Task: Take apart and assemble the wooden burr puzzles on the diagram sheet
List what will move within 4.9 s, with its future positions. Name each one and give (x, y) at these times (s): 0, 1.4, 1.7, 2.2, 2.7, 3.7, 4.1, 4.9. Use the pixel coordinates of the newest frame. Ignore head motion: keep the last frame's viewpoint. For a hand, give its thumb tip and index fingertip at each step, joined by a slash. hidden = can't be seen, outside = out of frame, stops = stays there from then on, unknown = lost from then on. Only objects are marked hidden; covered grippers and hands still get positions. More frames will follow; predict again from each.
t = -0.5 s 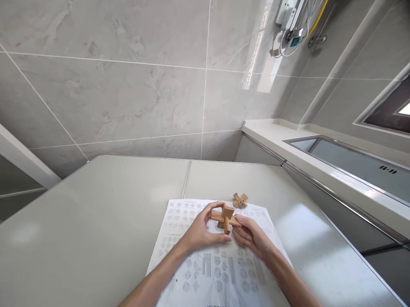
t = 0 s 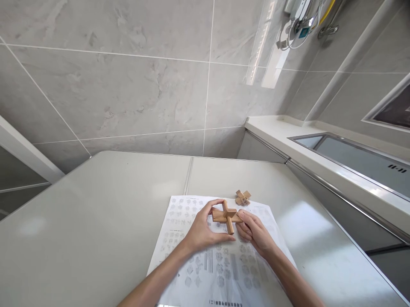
flat wooden piece with closed slot: (229, 222) (230, 223) (228, 221) (220, 216) (221, 217) (219, 218) (219, 219) (228, 205)
left hand: (236, 241)/(225, 202) (234, 246)/(232, 207) (234, 242)/(233, 215) (231, 233)/(226, 200) (227, 237)/(224, 199) (227, 236)/(222, 210) (224, 237)/(222, 213) (225, 217)/(218, 203)
right hand: (239, 211)/(247, 228) (238, 223)/(245, 238) (237, 221)/(244, 238) (237, 212)/(230, 207) (231, 217)/(228, 217) (227, 219)/(225, 218) (228, 219)/(225, 218) (235, 213)/(232, 212)

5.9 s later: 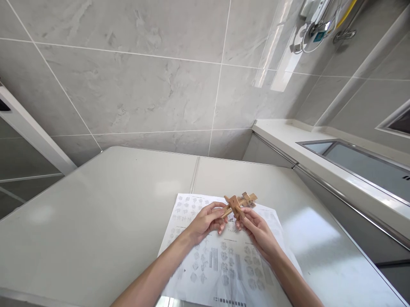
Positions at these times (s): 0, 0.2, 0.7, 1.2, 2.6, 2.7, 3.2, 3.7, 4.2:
flat wooden piece with closed slot: (230, 203) (227, 200) (216, 189) (223, 196) (236, 206) (236, 207) (249, 201) (234, 207) (228, 212)
flat notched wooden piece: (236, 207) (237, 208) (223, 224) (221, 225) (226, 220) stops
flat notched wooden piece with black mark: (229, 210) (226, 209) (214, 191) (222, 198) (232, 212) (232, 212) (238, 213) (235, 227) (227, 236)
left hand: (228, 209)/(229, 210) (226, 207)/(226, 207) (213, 196)/(216, 194) (222, 201)/(222, 199) (236, 219)/(234, 208) (236, 219)/(234, 208) (236, 221)/(235, 209) (228, 221)/(231, 223) (226, 231)/(218, 230)
right hand: (242, 215)/(238, 214) (242, 215)/(238, 215) (235, 220)/(231, 221) (229, 222)/(227, 222) (243, 216)/(239, 203) (243, 216)/(240, 203) (254, 208)/(248, 204) (242, 211)/(238, 214) (238, 214)/(234, 213)

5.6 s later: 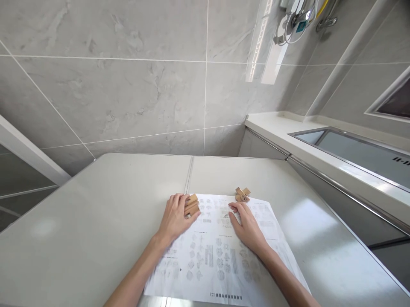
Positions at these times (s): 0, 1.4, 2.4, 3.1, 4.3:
flat wooden piece with closed slot: (191, 200) (178, 198) (182, 200) (170, 203) (170, 203)
flat notched wooden piece: (192, 206) (182, 203) (185, 205) (174, 208) (174, 208)
flat notched wooden piece with black mark: (192, 211) (183, 210) (184, 210) (177, 214) (177, 214)
pale notched wooden block: (243, 194) (243, 194) (243, 194) (242, 195) (218, 212)
pale notched wooden block: (243, 194) (243, 194) (243, 194) (243, 194) (220, 209)
pale U-shaped wooden block: (242, 195) (242, 195) (242, 195) (241, 196) (219, 216)
left hand: (198, 211)/(193, 197) (191, 209)/(178, 193) (191, 208)/(190, 196) (190, 208)/(189, 197) (212, 225)/(209, 207)
right hand: (231, 212)/(228, 208) (232, 215)/(228, 211) (231, 216)/(227, 212) (240, 206)/(241, 197) (225, 214)/(224, 217)

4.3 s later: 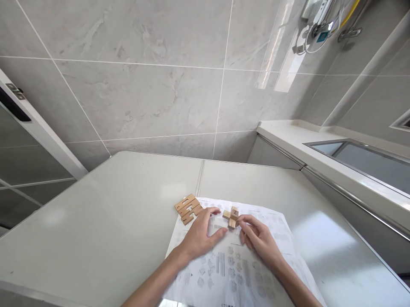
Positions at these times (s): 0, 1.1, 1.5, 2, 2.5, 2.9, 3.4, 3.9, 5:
pale notched wooden block: (231, 217) (232, 243) (232, 243) (231, 239) (230, 236) (227, 231) (229, 231) (233, 228) hidden
pale notched wooden block: (233, 214) (231, 239) (231, 239) (230, 235) (228, 229) (223, 221) (214, 213) (222, 217) (227, 224)
pale U-shaped wooden block: (233, 221) (230, 248) (231, 248) (233, 246) (231, 240) (226, 230) (216, 218) (223, 224) (225, 227)
left hand: (225, 230)/(222, 211) (240, 269)/(236, 238) (240, 269)/(235, 235) (244, 269)/(230, 231) (241, 256)/(229, 228) (235, 240)/(225, 223) (225, 222)/(220, 213) (233, 234)/(227, 220) (234, 240)/(225, 219)
right hand: (240, 220)/(237, 223) (226, 256)/(233, 262) (227, 252)/(235, 261) (237, 248)/(226, 237) (228, 243)/(227, 232) (228, 237)/(227, 226) (229, 234)/(229, 232) (233, 231)/(235, 229) (235, 230)/(232, 228)

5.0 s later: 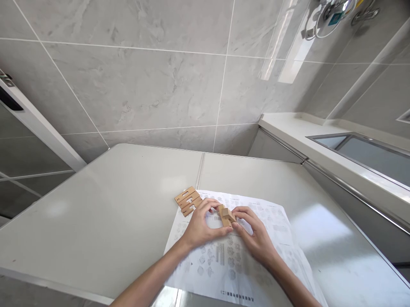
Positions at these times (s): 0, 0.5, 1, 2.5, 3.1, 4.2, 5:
pale notched wooden block: hidden (228, 219) (228, 219) (221, 224) (220, 226) (176, 222) (176, 220)
pale notched wooden block: (226, 215) (238, 204) (232, 212) (225, 222) (224, 223) (180, 217) (180, 216)
pale U-shaped wooden block: (225, 218) (225, 226) (218, 220) (216, 228) (215, 230) (171, 227) (171, 226)
left hand: (233, 231)/(224, 210) (232, 242)/(224, 221) (224, 230)/(219, 215) (229, 236)/(228, 210) (224, 233)/(230, 212) (181, 224)/(179, 208) (185, 201)/(182, 192)
right hand: (234, 221)/(231, 219) (241, 213)/(242, 215) (235, 216)/(237, 218) (235, 233)/(222, 221) (234, 232)/(220, 220) (235, 226)/(226, 222) (234, 225)/(225, 222)

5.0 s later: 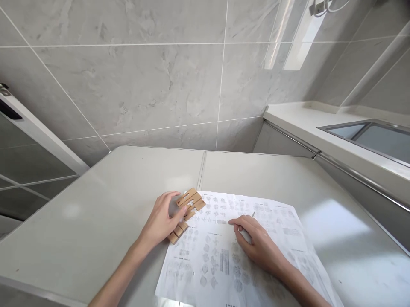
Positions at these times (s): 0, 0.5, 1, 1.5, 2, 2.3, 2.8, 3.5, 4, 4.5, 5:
flat wooden piece with closed slot: (186, 197) (189, 196) (227, 207) (232, 213) (230, 211) (232, 211) (234, 210) (235, 211) (232, 210) (235, 211) (232, 208)
flat notched wooden piece: (192, 201) (192, 202) (231, 212) (237, 211) stops
flat notched wooden piece with black mark: (195, 208) (194, 210) (231, 231) (241, 245) (241, 246) (243, 232) (242, 228) (241, 228) (241, 229) (242, 228) (239, 225)
left hand: (184, 205)/(181, 196) (190, 214)/(189, 195) (233, 236)/(232, 207) (229, 216)/(228, 217) (226, 211)/(225, 220) (229, 211)/(233, 210) (230, 215)/(237, 206) (227, 215)/(236, 205) (228, 214)/(234, 206) (228, 215)/(238, 206) (224, 213)/(232, 200)
right hand: (238, 230)/(229, 227) (240, 227)/(230, 226) (245, 224)/(237, 219) (240, 243)/(242, 229) (240, 234)/(244, 238) (244, 220)/(245, 236) (244, 212)/(246, 235) (243, 213)/(241, 233) (243, 212)/(242, 233) (244, 212)/(244, 235) (243, 211)/(240, 230)

